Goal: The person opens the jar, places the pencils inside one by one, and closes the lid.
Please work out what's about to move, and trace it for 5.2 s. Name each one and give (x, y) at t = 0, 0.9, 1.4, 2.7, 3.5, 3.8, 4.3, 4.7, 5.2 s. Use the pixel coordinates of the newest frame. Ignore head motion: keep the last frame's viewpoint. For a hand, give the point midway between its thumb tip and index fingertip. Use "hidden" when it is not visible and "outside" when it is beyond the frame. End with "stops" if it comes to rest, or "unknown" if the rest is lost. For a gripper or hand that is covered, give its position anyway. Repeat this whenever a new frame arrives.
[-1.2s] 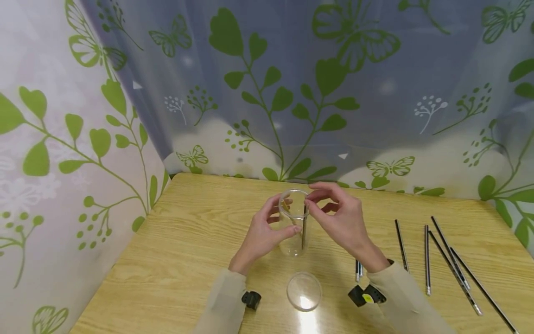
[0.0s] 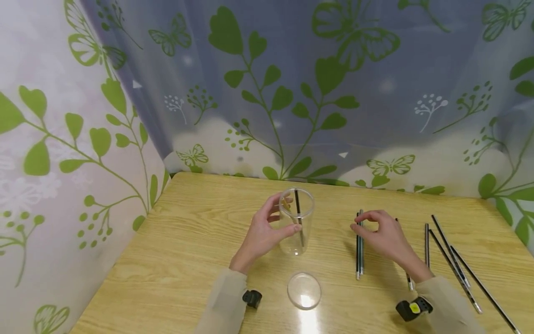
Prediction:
dark blue pencil: (358, 246) (351, 244) (356, 245) (361, 223) (361, 207) (359, 191) (358, 170) (345, 165) (329, 166)
right hand: (349, 221) (347, 236) (349, 237) (353, 218) (357, 201) (358, 184) (359, 161) (346, 158) (329, 160)

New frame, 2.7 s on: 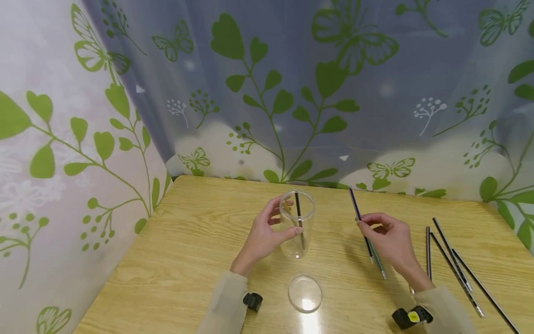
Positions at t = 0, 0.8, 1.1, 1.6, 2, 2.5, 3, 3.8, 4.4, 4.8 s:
dark blue pencil: (361, 225) (360, 210) (357, 194) (356, 173) (342, 167) (326, 168) (316, 180) (308, 198) (304, 222) (300, 222)
right hand: (354, 220) (358, 203) (358, 186) (358, 164) (345, 160) (329, 163) (318, 173) (307, 191) (305, 197) (318, 193)

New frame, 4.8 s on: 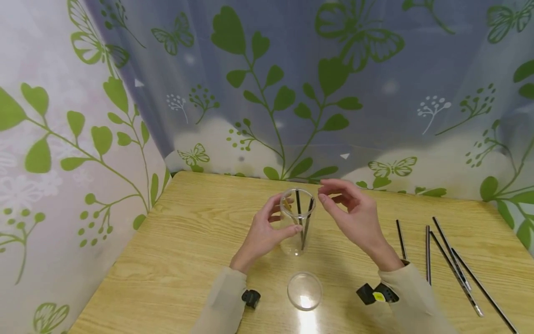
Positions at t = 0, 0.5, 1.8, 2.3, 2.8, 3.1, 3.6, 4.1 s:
right hand: (319, 191) (343, 187) (357, 213) (363, 221) (361, 227) (362, 233) stops

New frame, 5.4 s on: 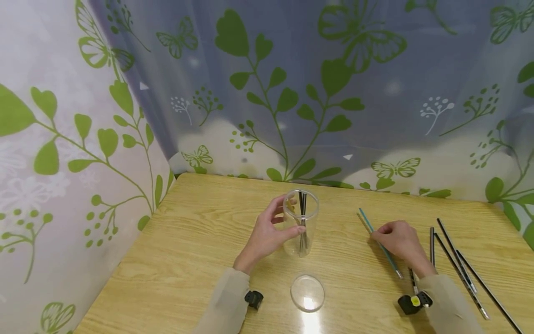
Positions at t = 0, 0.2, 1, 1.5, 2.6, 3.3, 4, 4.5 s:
teal pencil: (380, 243) (381, 243) (373, 222) (375, 210) (381, 175) (362, 169) (336, 174) (328, 182)
right hand: (368, 234) (369, 234) (367, 209) (370, 203) (373, 177) (356, 170) (332, 175) (324, 182)

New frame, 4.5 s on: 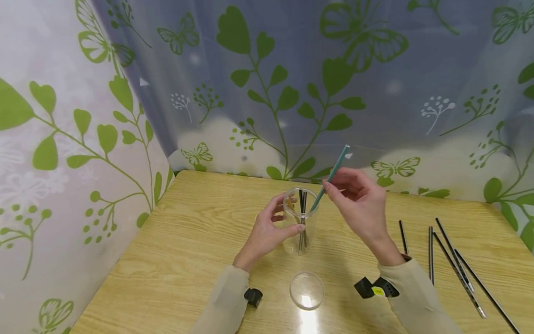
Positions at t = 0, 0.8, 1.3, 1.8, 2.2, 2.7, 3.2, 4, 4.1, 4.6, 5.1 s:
teal pencil: (329, 181) (313, 203) (307, 219) stops
black pencil with white eraser: (404, 241) (404, 241) (404, 241) (404, 241) (404, 241) (404, 241) (404, 241) (404, 241) (404, 241) (404, 241) (411, 256)
right hand: (325, 180) (314, 195) (315, 195) (328, 197) (339, 202) (356, 213) (377, 221) (395, 230) (397, 231) (396, 235) (395, 242)

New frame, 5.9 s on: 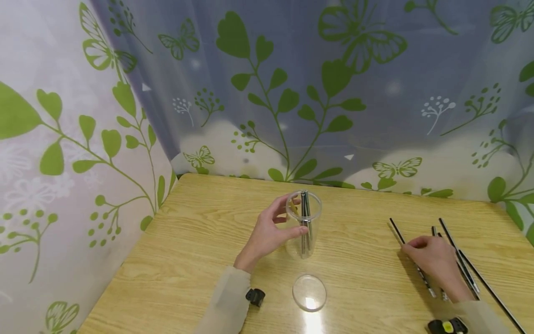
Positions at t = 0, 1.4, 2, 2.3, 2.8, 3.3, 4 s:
black pencil with white eraser: (412, 257) (396, 231) (397, 210) (392, 197) (385, 180) (360, 168) (324, 189)
right hand: (398, 243) (389, 222) (391, 208) (388, 196) (379, 183) (354, 172) (322, 187)

